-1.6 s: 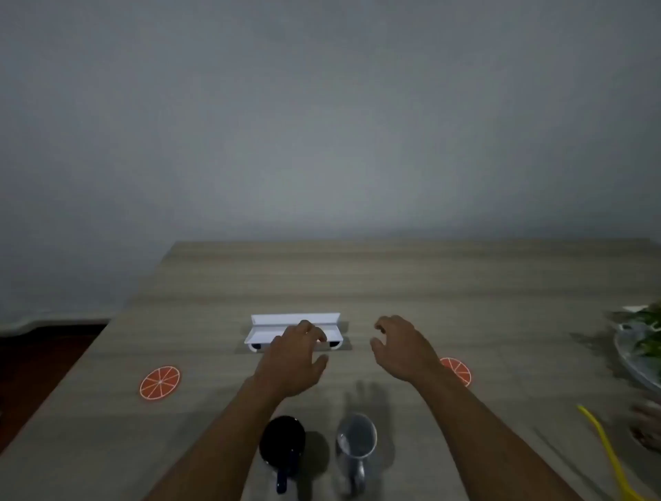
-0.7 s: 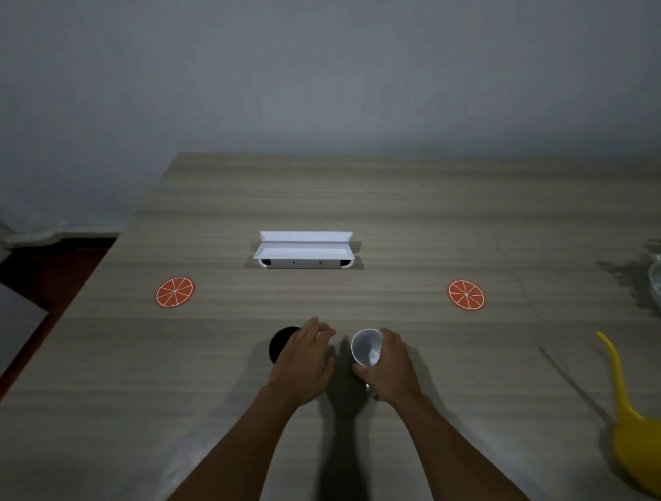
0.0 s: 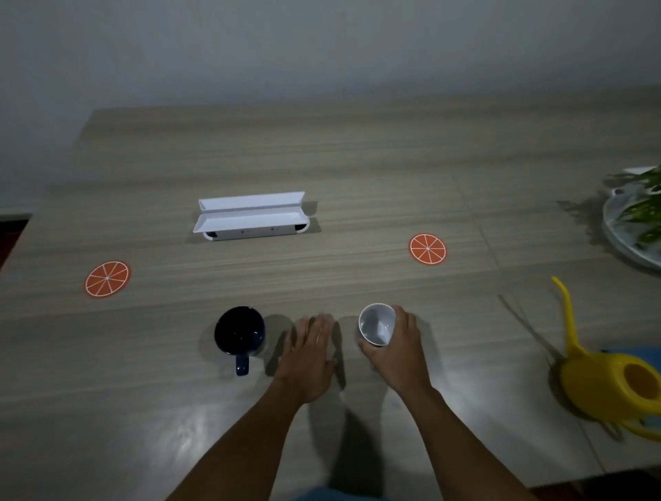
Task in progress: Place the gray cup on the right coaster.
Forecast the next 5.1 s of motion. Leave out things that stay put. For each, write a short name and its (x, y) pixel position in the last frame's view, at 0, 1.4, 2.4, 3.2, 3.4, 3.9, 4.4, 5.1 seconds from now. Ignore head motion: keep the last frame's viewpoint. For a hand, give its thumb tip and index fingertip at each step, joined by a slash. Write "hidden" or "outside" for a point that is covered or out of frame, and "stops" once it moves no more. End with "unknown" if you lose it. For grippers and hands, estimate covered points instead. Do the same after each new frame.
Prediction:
gray mug: (376, 326) (400, 297) (437, 235) (441, 237) stops
left hand: (336, 354)/(327, 314) (352, 309)/(332, 281) (355, 309)/(332, 282) (355, 307)/(332, 282) (354, 307)/(332, 282) (355, 307)/(332, 282) (355, 307)/(332, 282) (340, 329)/(328, 303)
right hand: (357, 343)/(388, 309) (377, 311)/(415, 287) (419, 240)/(454, 225) (422, 240)/(459, 225) (421, 246)/(458, 233) (427, 255)/(454, 240) (432, 255)/(458, 242) (381, 325)/(400, 305)

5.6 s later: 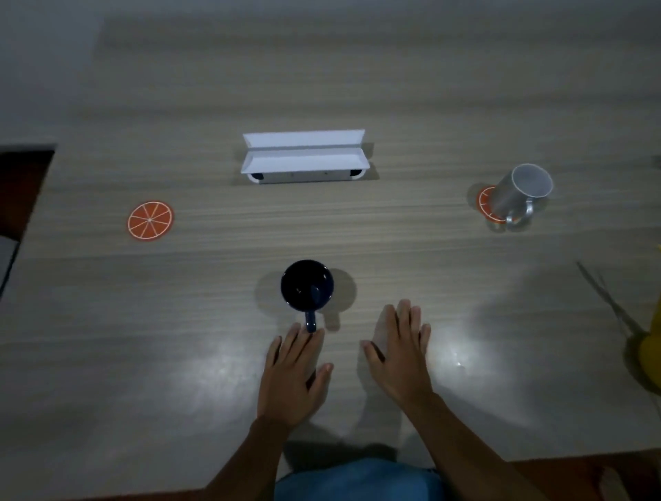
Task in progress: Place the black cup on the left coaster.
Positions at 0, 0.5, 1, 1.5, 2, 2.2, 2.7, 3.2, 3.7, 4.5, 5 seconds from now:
black mug: (307, 286) (307, 286) (303, 289) (299, 287) (238, 245) (189, 223) (133, 198) (115, 199) (113, 200) (119, 199) (110, 202)
left hand: (327, 363)/(318, 329) (232, 347)/(214, 313) (233, 346)/(209, 313) (216, 334)/(188, 299) (208, 329)/(180, 292) (206, 327)/(179, 291) (208, 329)/(181, 294) stops
right hand: (366, 337)/(392, 305) (322, 345)/(350, 317) (296, 319)/(298, 323) (295, 320)/(279, 328) (252, 273)/(234, 286) (204, 248)/(191, 261) (145, 221)/(131, 233) (129, 224)/(118, 236) (124, 223)/(122, 235) (129, 226)/(123, 232) (129, 230)/(124, 233)

